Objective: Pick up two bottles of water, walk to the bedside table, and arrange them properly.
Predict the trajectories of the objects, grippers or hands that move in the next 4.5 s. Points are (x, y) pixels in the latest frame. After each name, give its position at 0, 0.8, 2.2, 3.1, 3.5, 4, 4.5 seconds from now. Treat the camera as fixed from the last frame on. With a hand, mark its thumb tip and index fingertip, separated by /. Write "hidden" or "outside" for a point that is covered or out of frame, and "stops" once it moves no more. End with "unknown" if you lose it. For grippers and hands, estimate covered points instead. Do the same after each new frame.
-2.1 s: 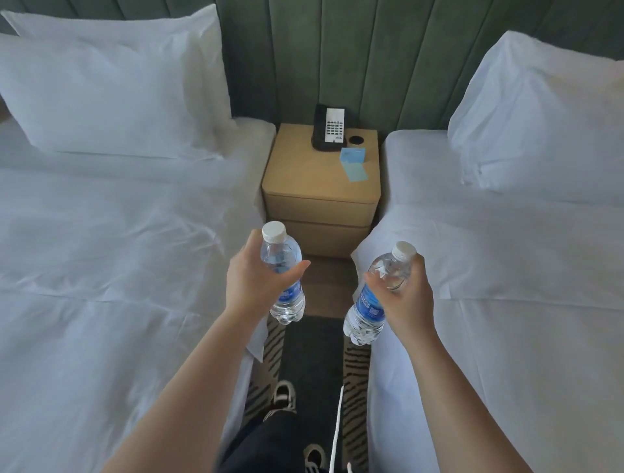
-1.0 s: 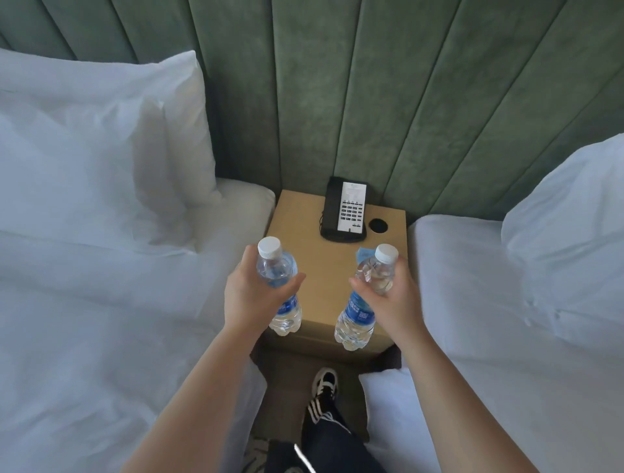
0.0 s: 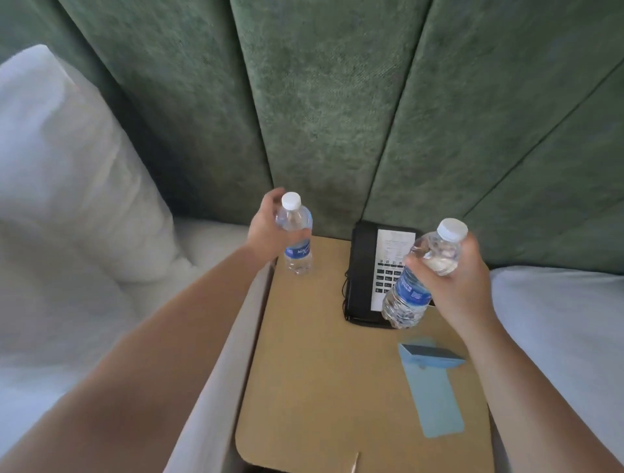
clear water bottle with blue label: (421, 276) (403, 269) (488, 252) (488, 253) (490, 246) (493, 251) (493, 251)
left hand: (310, 231)/(287, 195) (311, 221)/(284, 216) (387, 343)/(386, 333) (479, 262)/(487, 243) (492, 265)/(484, 227) (516, 282)/(496, 241) outside
right hand: (407, 256)/(433, 240) (391, 253)/(415, 241) (484, 233)/(498, 232) (487, 244)/(503, 235) (487, 237)/(507, 227) (546, 276)/(558, 264) outside

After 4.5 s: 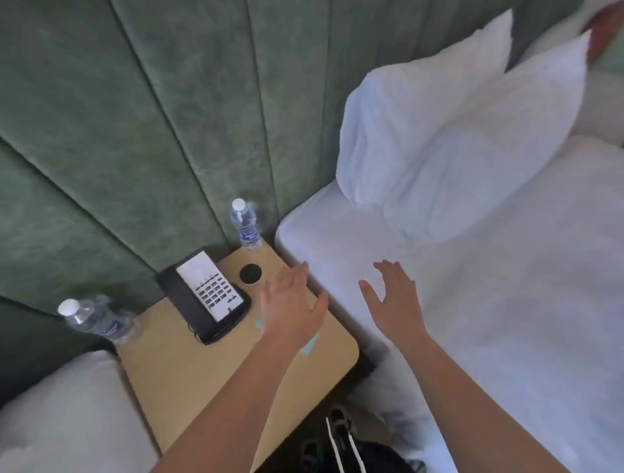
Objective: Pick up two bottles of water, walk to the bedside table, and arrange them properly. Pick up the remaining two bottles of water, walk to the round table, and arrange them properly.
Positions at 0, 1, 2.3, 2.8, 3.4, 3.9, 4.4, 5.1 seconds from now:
left hand: (321, 287)/(304, 261) outside unknown
right hand: (364, 280)/(374, 263) outside unknown

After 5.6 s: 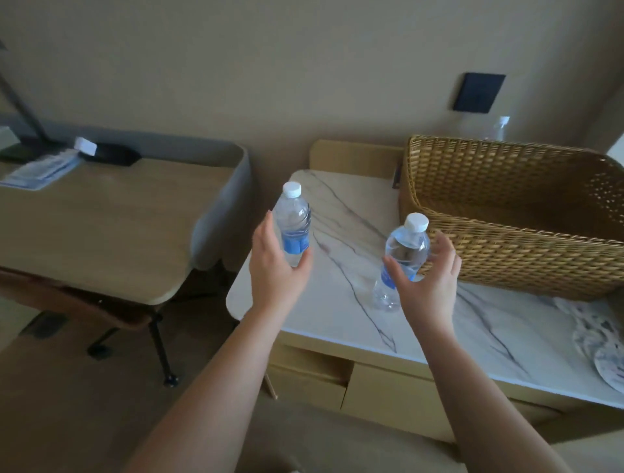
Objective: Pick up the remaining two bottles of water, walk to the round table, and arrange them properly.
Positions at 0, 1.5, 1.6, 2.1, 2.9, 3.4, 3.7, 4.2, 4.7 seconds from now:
clear water bottle with blue label: (293, 226) (221, 317) (182, 348) outside hidden hidden hidden hidden hidden
clear water bottle with blue label: (401, 263) (276, 271) (242, 288) outside hidden hidden hidden hidden hidden
left hand: (309, 247)/(268, 213) (236, 298)/(192, 284) (194, 325)/(141, 317) outside unknown
right hand: (386, 260)/(435, 233) (247, 281)/(264, 239) (209, 295)/(226, 250) outside unknown

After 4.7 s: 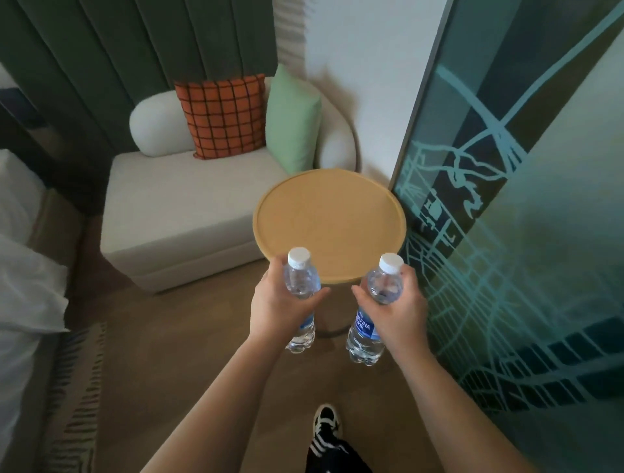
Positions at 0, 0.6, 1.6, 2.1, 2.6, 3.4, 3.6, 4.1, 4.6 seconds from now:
clear water bottle with blue label: (300, 300) (312, 176) (358, 158) (357, 156) (358, 157) (359, 160) (363, 158) stops
clear water bottle with blue label: (375, 310) (358, 192) (380, 167) (381, 165) stops
left hand: (329, 290)/(298, 264) (330, 177)/(313, 156) (365, 163)/(365, 148) (368, 148)/(357, 146) (371, 150)/(356, 150) (363, 159)/(366, 151) (371, 157)/(367, 149) (375, 153)/(370, 147) (373, 151)/(364, 146)
right hand: (353, 287)/(382, 265) (345, 182)/(366, 169) (372, 160)/(389, 156) (381, 154)/(400, 155) (381, 158)/(394, 158) (381, 156)/(394, 158) (382, 156)/(391, 157) (384, 157)/(391, 155) (385, 153)/(395, 149)

